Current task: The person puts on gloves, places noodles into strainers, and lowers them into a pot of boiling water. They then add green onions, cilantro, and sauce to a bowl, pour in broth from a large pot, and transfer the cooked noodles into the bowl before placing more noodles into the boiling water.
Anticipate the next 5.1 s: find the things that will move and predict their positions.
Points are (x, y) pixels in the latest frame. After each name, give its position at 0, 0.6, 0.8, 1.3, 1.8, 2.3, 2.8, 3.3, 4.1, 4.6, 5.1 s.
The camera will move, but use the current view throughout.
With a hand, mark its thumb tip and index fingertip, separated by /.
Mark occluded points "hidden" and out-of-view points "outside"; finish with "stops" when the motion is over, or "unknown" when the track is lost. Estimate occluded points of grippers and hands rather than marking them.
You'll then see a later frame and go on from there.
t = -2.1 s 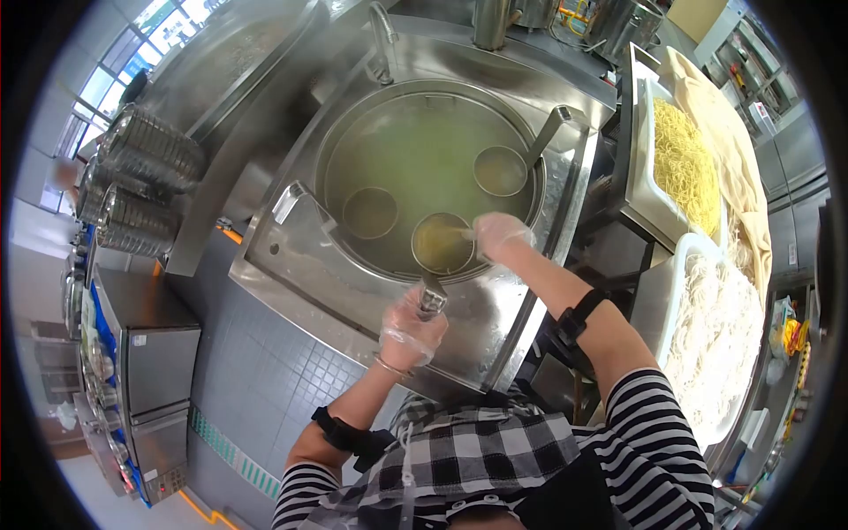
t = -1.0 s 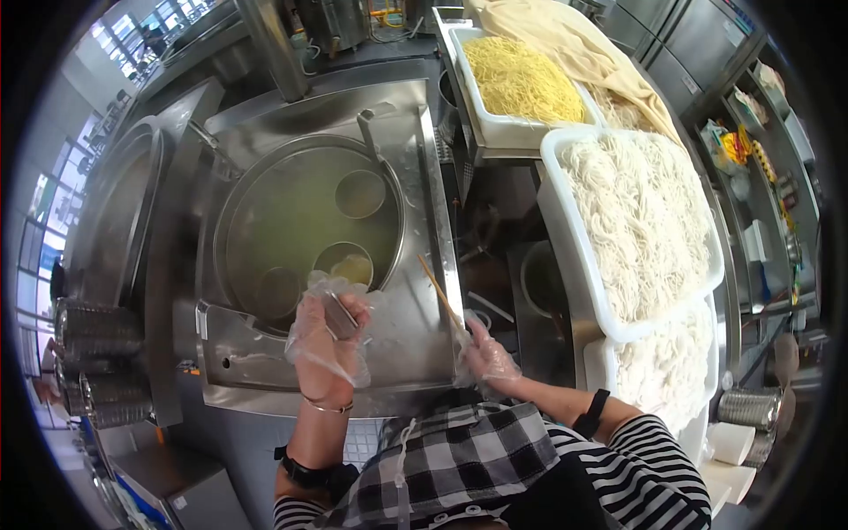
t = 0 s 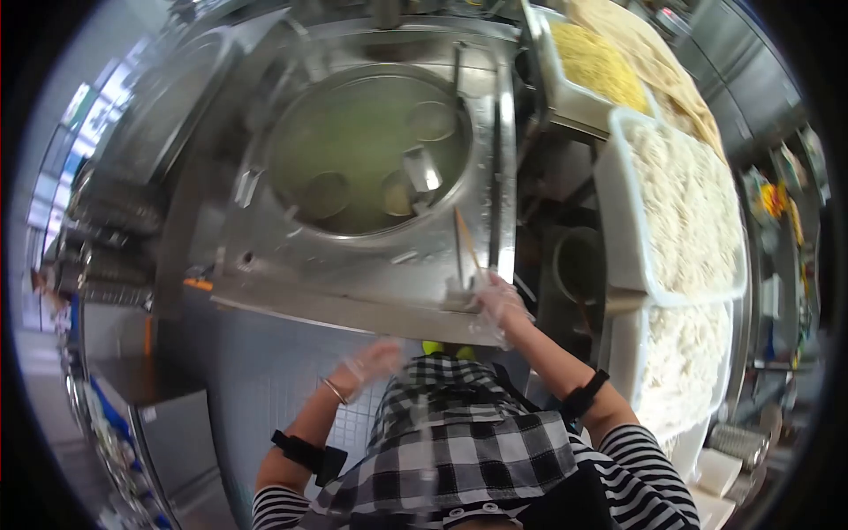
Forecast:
metal noodle strainer basket: hidden hidden (307, 234) (307, 234) (307, 234) (307, 234) (307, 234) (310, 235) (282, 232) (256, 309) (293, 381)
long wooden chopsticks: (470, 246) (460, 274) (451, 278) (445, 265) hidden hidden hidden hidden hidden hidden (444, 263)
left hand: (394, 363)/(396, 347) (316, 416)/(322, 416) (308, 416)/(316, 417) (289, 407)/(294, 408) (245, 382)/(242, 379) (258, 358)/(257, 356) (238, 363)/(236, 360) (236, 356)/(235, 352) (255, 343)/(259, 342) (246, 375)/(248, 372) (178, 374)/(165, 359)
right hand: (478, 296)/(485, 276) (427, 320)/(423, 332) (409, 328)/(409, 339) (394, 298)/(403, 305) (259, 351)/(267, 351) (279, 255)/(285, 260) (281, 231)/(284, 222) (282, 234)/(292, 226) (250, 223)/(255, 218) (214, 290)/(225, 288) (237, 399)/(245, 394)

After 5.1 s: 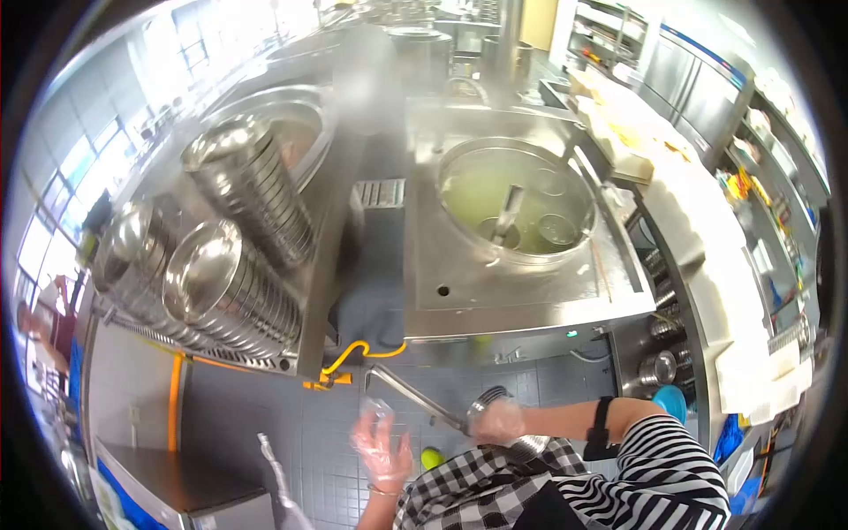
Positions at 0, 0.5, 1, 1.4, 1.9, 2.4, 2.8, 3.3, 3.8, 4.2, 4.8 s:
metal noodle strainer basket: (497, 417) (608, 330) (558, 117) (474, 181) (460, 200) stops
handful of yellow noodles: hidden hidden hidden hidden hidden hidden (619, 119) (601, 113) (629, 82) (637, 73) (637, 72)
left hand: (406, 433)/(393, 416) (563, 317)/(558, 297) (550, 35)/(540, 26) (470, 129)/(459, 128) (457, 153)/(451, 141) (639, 134)/(633, 128) (618, 134)/(607, 128) (630, 144)/(632, 134) (631, 144)/(631, 134) (634, 130)/(629, 109) (639, 78)/(631, 70)
right hand: (483, 438)/(490, 429) (644, 356)/(646, 347) (677, 221)/(677, 204) (648, 246)/(649, 242) (657, 211)/(653, 204) (645, 124)/(644, 122) (622, 122)/(620, 120) (604, 110)/(599, 106) (634, 73)/(632, 71) (645, 61)/(642, 60) (643, 67)/(639, 62)

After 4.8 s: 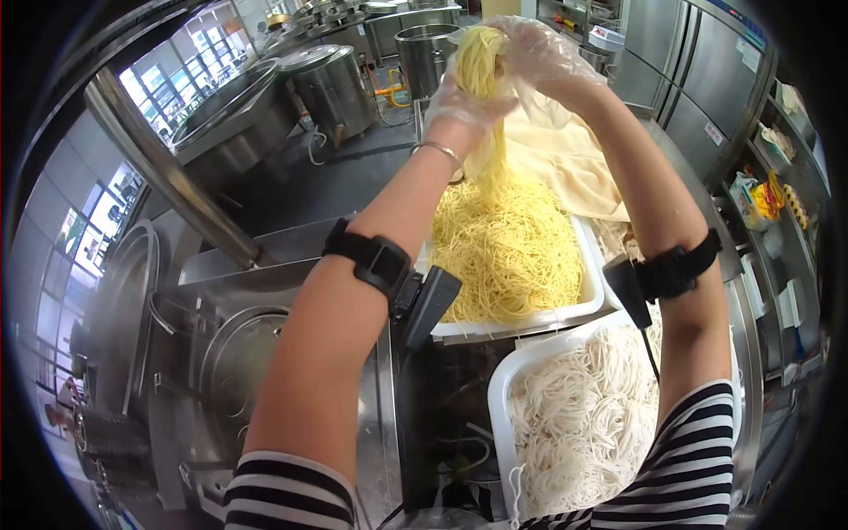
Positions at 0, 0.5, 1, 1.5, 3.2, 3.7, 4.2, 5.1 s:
handful of yellow noodles: (481, 73) (387, 180) (217, 370) (155, 431) hidden hidden hidden hidden
cream cloth cover: (556, 152) (556, 152) (556, 152) (556, 152) hidden (590, 150) (599, 159) (618, 179)
left hand: (496, 92)/(468, 72) (368, 183)/(370, 148) (194, 404)/(167, 332) (149, 417)/(160, 403) unknown
right hand: (487, 51)/(477, 39) (430, 189)/(420, 194) (230, 323)/(200, 330) (157, 451)/(140, 406) unknown

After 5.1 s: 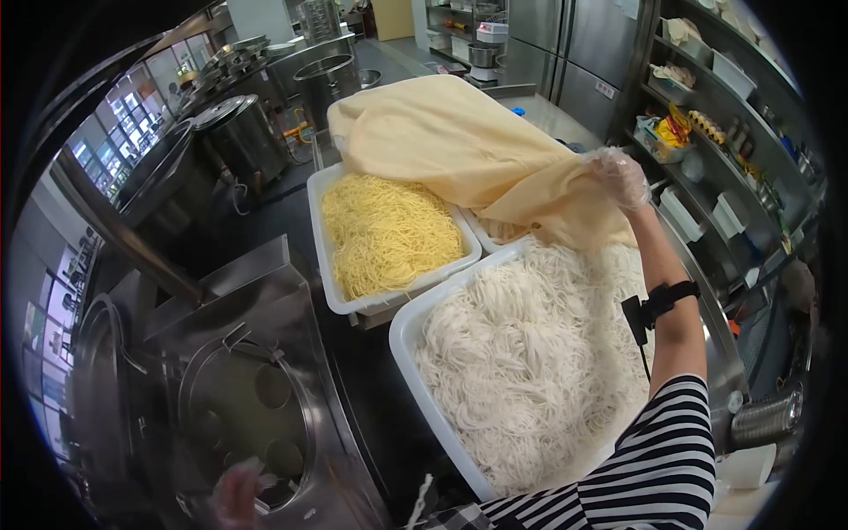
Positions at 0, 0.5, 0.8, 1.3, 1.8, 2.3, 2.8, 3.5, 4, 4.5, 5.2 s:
long wooden chopsticks: (359, 512) (359, 512) (359, 512) (359, 512) (359, 512) (359, 512) (359, 512) (359, 512) (351, 487) (227, 494) (207, 432)
cream cloth cover: (470, 152) (468, 158) (475, 160) (531, 160) (509, 251) (511, 217) (515, 221) (517, 263) (437, 218) stops
left hand: (254, 476)/(252, 465) (492, 265)/(479, 258) (527, 222)/(516, 209) (459, 124)/(467, 110) (467, 361)/(486, 322) (482, 341)/(490, 334) (421, 272)/(413, 273) (334, 522)/(349, 511) outside (186, 528)/(190, 528) (145, 426)/(144, 419)
right hand: (594, 164)/(598, 162) (600, 193)/(597, 190) (604, 205)/(602, 197) (670, 215)/(666, 201) (629, 331)/(622, 289) (721, 416)/(729, 385) (739, 455)/(745, 420) (549, 517)/(558, 485) (364, 529)/(373, 526) outside/(244, 525) (197, 439)/(200, 435)

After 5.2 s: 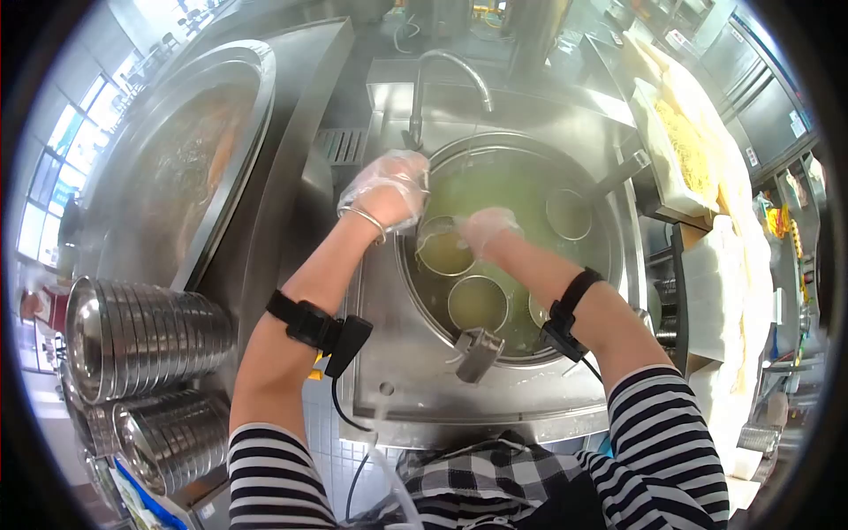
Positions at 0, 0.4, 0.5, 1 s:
long wooden chopsticks: (458, 240) (472, 258) (475, 247) (462, 251)
left hand: (419, 188)/(420, 175) (444, 193)/(446, 179) (443, 194)/(444, 178) (419, 220)/(402, 207)
right hand: (473, 244)/(475, 238) (487, 262)/(490, 259) (484, 264)/(484, 259) (500, 265)/(491, 259)

